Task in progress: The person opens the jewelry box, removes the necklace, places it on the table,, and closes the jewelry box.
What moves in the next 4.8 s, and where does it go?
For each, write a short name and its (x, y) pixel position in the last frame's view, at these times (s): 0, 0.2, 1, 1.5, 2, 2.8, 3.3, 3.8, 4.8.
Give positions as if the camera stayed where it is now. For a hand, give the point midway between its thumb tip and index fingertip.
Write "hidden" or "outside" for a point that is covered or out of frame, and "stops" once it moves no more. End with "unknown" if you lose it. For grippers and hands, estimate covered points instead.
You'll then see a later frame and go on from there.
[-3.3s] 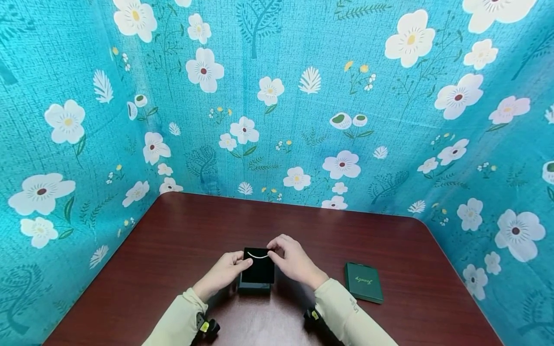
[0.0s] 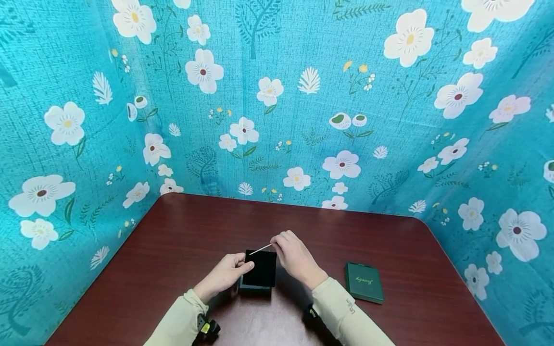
silver chain necklace: (261, 249) (263, 248) (268, 242) (273, 238) (276, 236) (279, 234) (284, 232) (288, 230) (293, 233)
black square insert pad: (260, 268) (260, 270) (261, 273) (262, 272) (262, 273) (263, 276) (264, 277) stops
right hand: (276, 246) (278, 244) (280, 234) (286, 226) (292, 222) (298, 216) (304, 209) (313, 204) (328, 205)

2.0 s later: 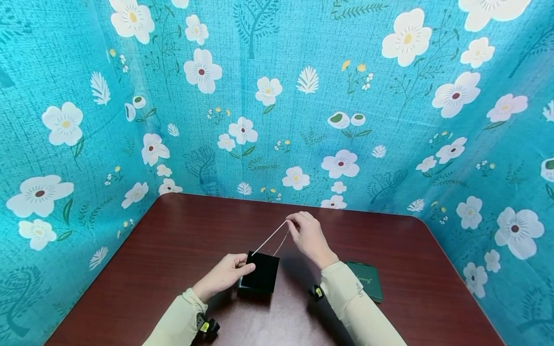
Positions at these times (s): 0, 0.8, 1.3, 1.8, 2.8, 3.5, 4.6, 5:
silver chain necklace: (275, 235) (279, 234) (283, 231) (287, 229) (292, 232) (294, 233) (320, 226) (323, 229)
black square insert pad: (261, 272) (262, 275) (263, 276) (264, 276) (264, 280) (265, 283) (263, 284) (263, 277)
left hand: (250, 269) (252, 271) (252, 272) (253, 273) (255, 276) (257, 279) (253, 280) (252, 274)
right hand: (291, 221) (297, 215) (303, 208) (312, 203) (327, 204) (328, 204) (333, 205) (331, 214)

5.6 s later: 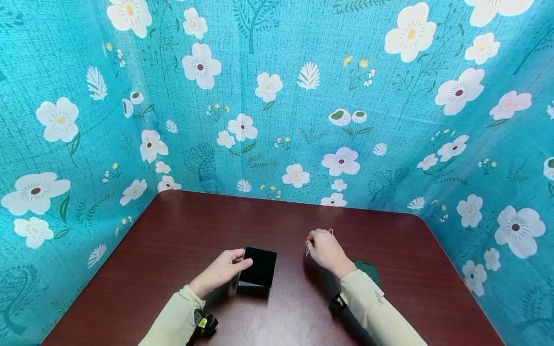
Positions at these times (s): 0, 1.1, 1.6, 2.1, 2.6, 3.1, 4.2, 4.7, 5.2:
right hand: (313, 243) (308, 273) (307, 275) (304, 273) (290, 258) (278, 249) (272, 255) stops

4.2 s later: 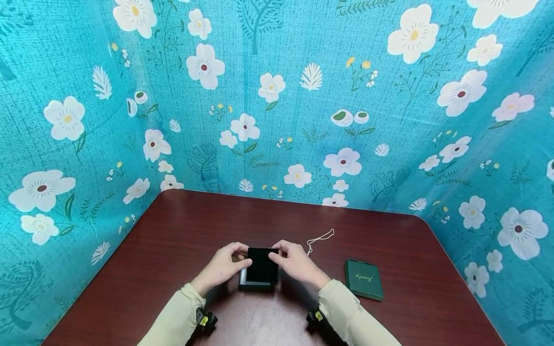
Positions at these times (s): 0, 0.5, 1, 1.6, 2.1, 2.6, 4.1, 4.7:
left hand: (255, 257) (255, 262) (252, 271) stops
right hand: (273, 255) (275, 255) (275, 254) (271, 256) (268, 256) (268, 259) (266, 266) (262, 269)

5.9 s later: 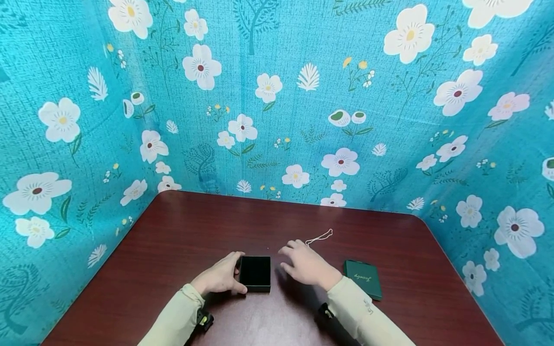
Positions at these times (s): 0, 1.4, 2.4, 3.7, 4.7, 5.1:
green jewelry box lid: (364, 280) (364, 280) (360, 278) (331, 268) (303, 265) (285, 261)
right hand: (284, 261) (350, 267) (365, 279) (336, 269) (307, 264) (290, 263)

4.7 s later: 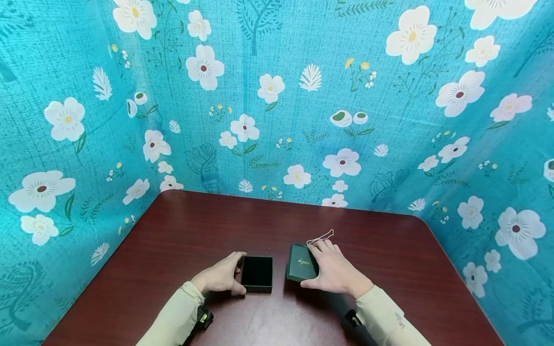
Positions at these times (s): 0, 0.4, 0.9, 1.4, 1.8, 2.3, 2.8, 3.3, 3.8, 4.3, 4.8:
green jewelry box lid: (304, 264) (286, 261) (271, 264) (262, 269) (257, 270) stops
right hand: (308, 264) (291, 262) (276, 264) (267, 269) (263, 270) (259, 270) (260, 271) (265, 270) stops

